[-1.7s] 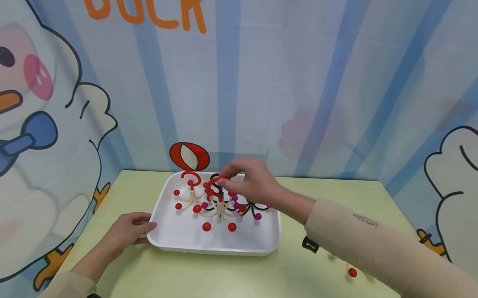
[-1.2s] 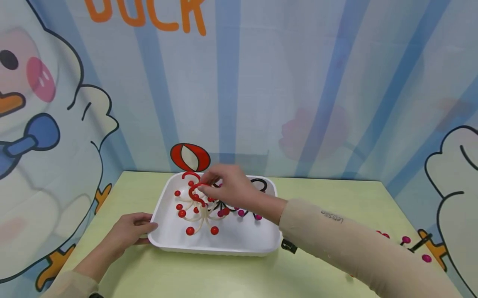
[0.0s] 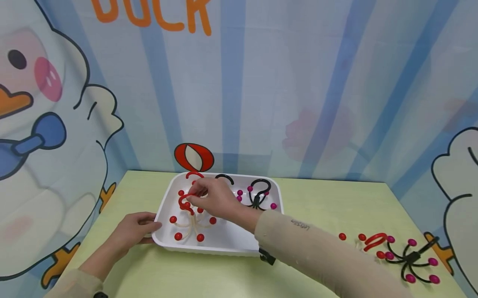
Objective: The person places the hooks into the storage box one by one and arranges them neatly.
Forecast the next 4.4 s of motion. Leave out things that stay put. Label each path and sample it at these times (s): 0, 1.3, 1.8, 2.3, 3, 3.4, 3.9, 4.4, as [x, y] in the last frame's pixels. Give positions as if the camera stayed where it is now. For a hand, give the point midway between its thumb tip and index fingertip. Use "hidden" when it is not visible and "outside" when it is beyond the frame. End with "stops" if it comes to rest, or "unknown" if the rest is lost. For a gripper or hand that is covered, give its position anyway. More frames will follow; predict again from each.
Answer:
right hand: [192, 195] [189, 201] [204, 197] [237, 190] [284, 190] [306, 192] [328, 196] [344, 209]

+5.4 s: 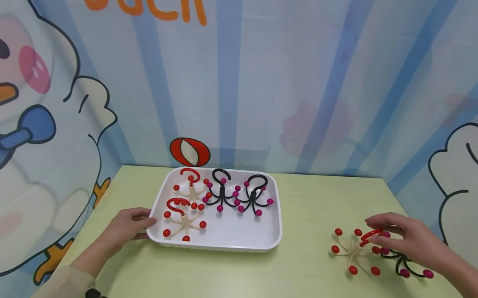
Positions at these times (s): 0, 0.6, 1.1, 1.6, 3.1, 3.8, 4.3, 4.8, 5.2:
beige multi-prong hook with red hanger and red tips: [355, 249] [356, 249] [353, 247] [341, 237] [284, 214] [258, 214] [242, 214] [229, 216] [224, 218]
right hand: [356, 225] [362, 226] [358, 224] [347, 212] [291, 187] [262, 184] [245, 185] [231, 189] [225, 193]

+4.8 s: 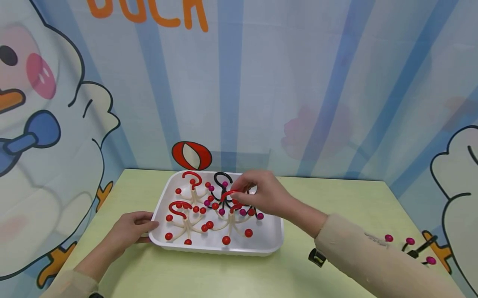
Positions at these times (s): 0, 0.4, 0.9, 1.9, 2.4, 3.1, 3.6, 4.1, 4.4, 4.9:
beige multi-prong hook with red hanger and red tips: [231, 219] [226, 221] [223, 224] stops
right hand: [232, 191] [226, 196] [223, 200] [217, 204] [219, 207] [239, 204] [268, 198] [293, 194] [311, 192] [333, 193]

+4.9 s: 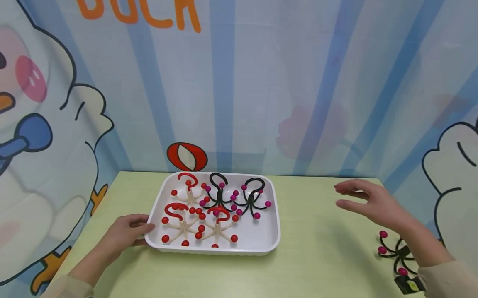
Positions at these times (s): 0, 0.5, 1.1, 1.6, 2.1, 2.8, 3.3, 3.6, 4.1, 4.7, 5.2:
black multi-prong hook with magenta tips: [402, 252] [402, 252] [402, 252] [402, 252] [401, 252] [400, 252] [394, 248] [385, 240] [358, 226] [322, 212] [287, 207]
right hand: [328, 191] [348, 195] [373, 202] [389, 209] unknown

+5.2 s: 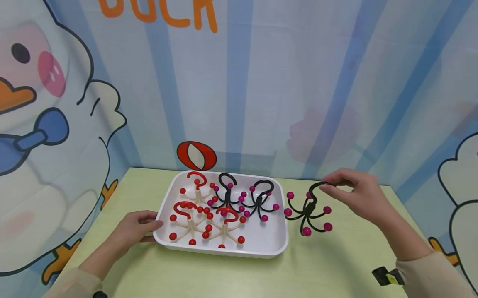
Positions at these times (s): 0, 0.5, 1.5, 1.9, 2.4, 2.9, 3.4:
black multi-prong hook with magenta tips: [308, 209] [285, 209] [262, 215] [260, 221] [259, 227] [259, 231] [259, 231]
right hand: [314, 185] [290, 183] [264, 193] [260, 200] [259, 206] [258, 211] [261, 210]

